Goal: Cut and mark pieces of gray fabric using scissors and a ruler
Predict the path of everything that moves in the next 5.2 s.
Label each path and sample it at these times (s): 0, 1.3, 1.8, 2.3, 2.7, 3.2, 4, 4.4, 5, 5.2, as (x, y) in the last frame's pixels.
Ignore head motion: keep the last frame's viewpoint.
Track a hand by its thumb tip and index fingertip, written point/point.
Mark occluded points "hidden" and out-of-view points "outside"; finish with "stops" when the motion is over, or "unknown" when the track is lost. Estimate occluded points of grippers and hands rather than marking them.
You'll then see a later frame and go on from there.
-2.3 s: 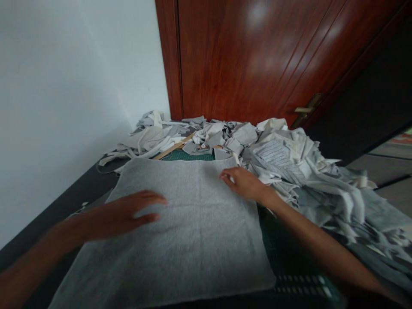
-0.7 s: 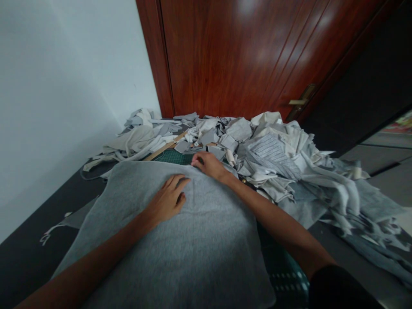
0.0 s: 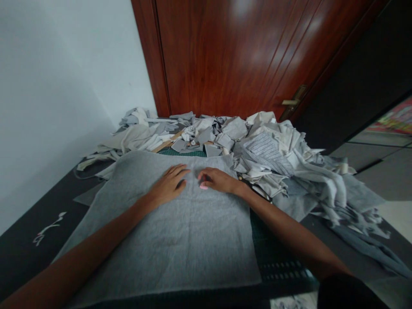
pink tailor's chalk: (203, 186) (201, 186) (201, 186) (201, 186) (201, 186) (201, 186) (201, 184) (194, 221) (187, 219) (187, 219)
wooden ruler: hidden (242, 129) (312, 69) (192, 217) (195, 218) (198, 218) (196, 217) (199, 217) stops
left hand: (185, 181)/(191, 172) (178, 181)/(190, 175) (179, 180)/(189, 174) (166, 167)/(172, 166) (174, 180)/(178, 189) (180, 205)/(187, 205) (189, 221)/(195, 220) (186, 221)/(188, 225) (179, 221)/(183, 225) (178, 221)/(183, 226)
right hand: (201, 185)/(197, 184) (255, 126)/(251, 123) (282, 119)/(276, 134) (237, 220)/(235, 222) (242, 230)/(236, 211) (241, 197)/(237, 189) (201, 187)/(202, 189) (195, 229)/(196, 231) (185, 226)/(184, 224) (185, 226)/(185, 225)

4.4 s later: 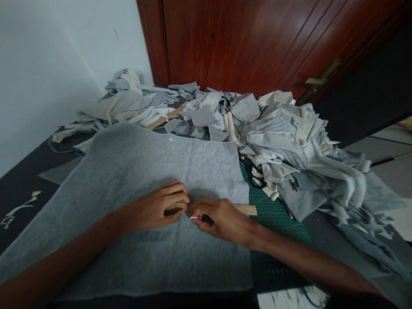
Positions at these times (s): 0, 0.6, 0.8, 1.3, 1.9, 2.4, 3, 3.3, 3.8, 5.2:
pink tailor's chalk: (195, 218) (185, 214) (186, 213) (218, 214) (253, 217) (247, 220) (203, 215) (234, 217) (254, 221) (228, 286)
wooden ruler: (198, 208) (199, 207) (200, 206) (200, 207) (201, 207) (201, 206) (198, 206) (198, 207) (200, 206) (194, 198)
left hand: (183, 210)/(186, 214) (176, 210)/(180, 214) (174, 209)/(180, 214) (173, 208)/(188, 209) (175, 208)/(190, 207) (174, 209)/(193, 207) (174, 212)/(198, 209) (175, 211)/(195, 206) (175, 209)/(195, 206) (175, 206)/(174, 200)
right hand: (193, 220)/(194, 222) (182, 215)/(180, 213) (182, 215)/(182, 213) (216, 216)/(217, 218) (252, 217)/(254, 221) (244, 221)/(246, 224) (206, 216)/(206, 218) (236, 216)/(240, 221) (252, 222)/(255, 227) (221, 289)/(223, 288)

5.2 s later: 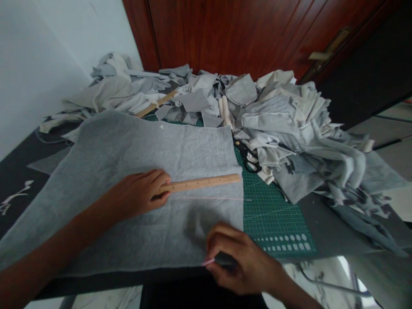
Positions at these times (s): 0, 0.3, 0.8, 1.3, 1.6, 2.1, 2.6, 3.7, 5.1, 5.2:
large gray fabric piece: (138, 191) (138, 191) (138, 191) (141, 177) (142, 179) (146, 179) stops
pink tailor's chalk: (209, 262) (208, 227) (201, 177) (202, 153) (202, 150) (204, 171) (190, 190) (188, 179) (194, 235) (194, 236)
wooden ruler: (185, 185) (168, 194) (164, 226) (176, 212) (178, 217) (184, 215) (185, 214) (185, 217) (185, 213) (185, 213)
left hand: (166, 192)/(166, 187) (146, 209)/(148, 203) (161, 238)/(152, 242) (178, 187)/(188, 171) (179, 194)/(182, 173) (183, 206)/(187, 173) (184, 206)/(188, 172) (184, 210)/(187, 174) (184, 208)/(189, 173) (183, 206)/(188, 173)
right hand: (208, 265)/(210, 264) (206, 232)/(205, 231) (200, 180)/(197, 178) (200, 154)/(199, 155) (201, 151)/(200, 153) (203, 172)/(203, 175) (189, 190)/(190, 199) (188, 180)/(187, 185) (197, 238)/(195, 245) (199, 237)/(196, 245)

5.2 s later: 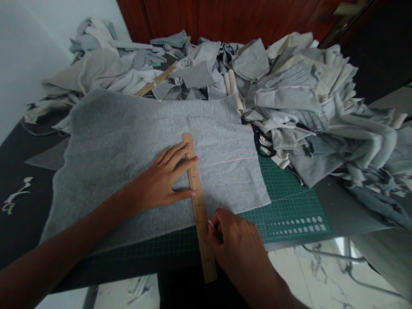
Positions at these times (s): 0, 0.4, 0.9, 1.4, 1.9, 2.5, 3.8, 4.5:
pink tailor's chalk: (210, 223) (244, 159) (241, 151) (237, 151) (245, 144) (251, 144) (239, 160) (259, 144)
wooden ruler: (198, 202) (198, 202) (197, 202) (197, 202) (203, 184) (226, 189) (215, 191) (220, 191)
left hand: (196, 195)/(198, 161) (183, 167)/(193, 167) (182, 166)/(191, 157) (184, 173)/(199, 172) (184, 178)/(185, 171) (217, 198)/(206, 198) (208, 203)/(201, 196) (210, 197)/(203, 196)
right hand: (215, 224)/(213, 231) (241, 161)/(245, 166) (240, 151)/(240, 154) (235, 154)/(233, 148) (244, 146)/(242, 145) (249, 146)/(253, 144) (237, 163)/(236, 164) (255, 143)/(256, 144)

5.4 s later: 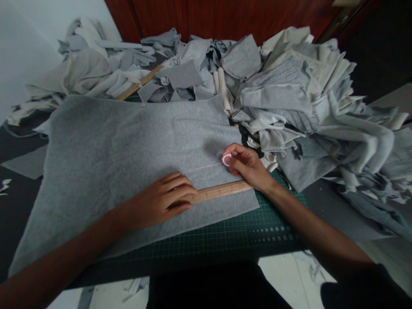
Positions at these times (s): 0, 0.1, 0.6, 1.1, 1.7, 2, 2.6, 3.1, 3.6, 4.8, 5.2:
pink tailor's chalk: (227, 159) (225, 159) (225, 159) (221, 164) (218, 168) (217, 168) (212, 175) (214, 177) (214, 178) (198, 164) (201, 179)
wooden ruler: (198, 196) (199, 196) (197, 190) (194, 209) (191, 214) (199, 212) (202, 216) stops
left hand: (192, 204)/(198, 198) (192, 204)/(200, 195) (188, 196)/(200, 188) (175, 184)/(194, 191) (182, 186)/(196, 173) (187, 187)/(200, 170) (188, 187)/(199, 166) (191, 189)/(202, 170) (190, 188)/(196, 158) (197, 195)/(199, 164) (197, 194)/(199, 164)
right hand: (223, 159)/(225, 159) (221, 161)/(222, 160) (221, 161)/(222, 161) (219, 167)/(219, 166) (216, 173)/(215, 171) (215, 173)/(214, 171) (210, 178)/(209, 176) (210, 178)/(214, 180) (212, 179)/(218, 183) (196, 166)/(199, 172) (199, 182)/(205, 189)

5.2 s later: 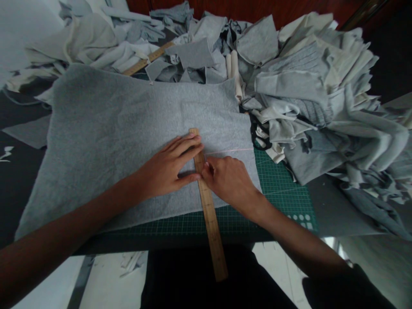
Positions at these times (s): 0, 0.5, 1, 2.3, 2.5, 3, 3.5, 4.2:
pink tailor's chalk: (206, 164) (215, 202) (222, 212) (231, 148) (233, 145) (238, 138) (222, 148) (223, 144)
wooden ruler: (207, 198) (207, 198) (207, 199) (200, 171) (199, 168) stops
left hand: (201, 177)/(205, 148) (201, 176)/(207, 149) (197, 174)/(206, 153) (183, 175)/(177, 173) (184, 172)/(181, 169) (184, 170)/(191, 167) (184, 171)/(191, 168) (185, 173)/(185, 174)
right hand: (204, 166)/(209, 174) (214, 203)/(216, 216) (222, 211)/(226, 226) (230, 149)/(234, 159) (231, 146)/(235, 158) (236, 140)/(231, 143) (231, 149)/(229, 149) (222, 147)/(220, 146)

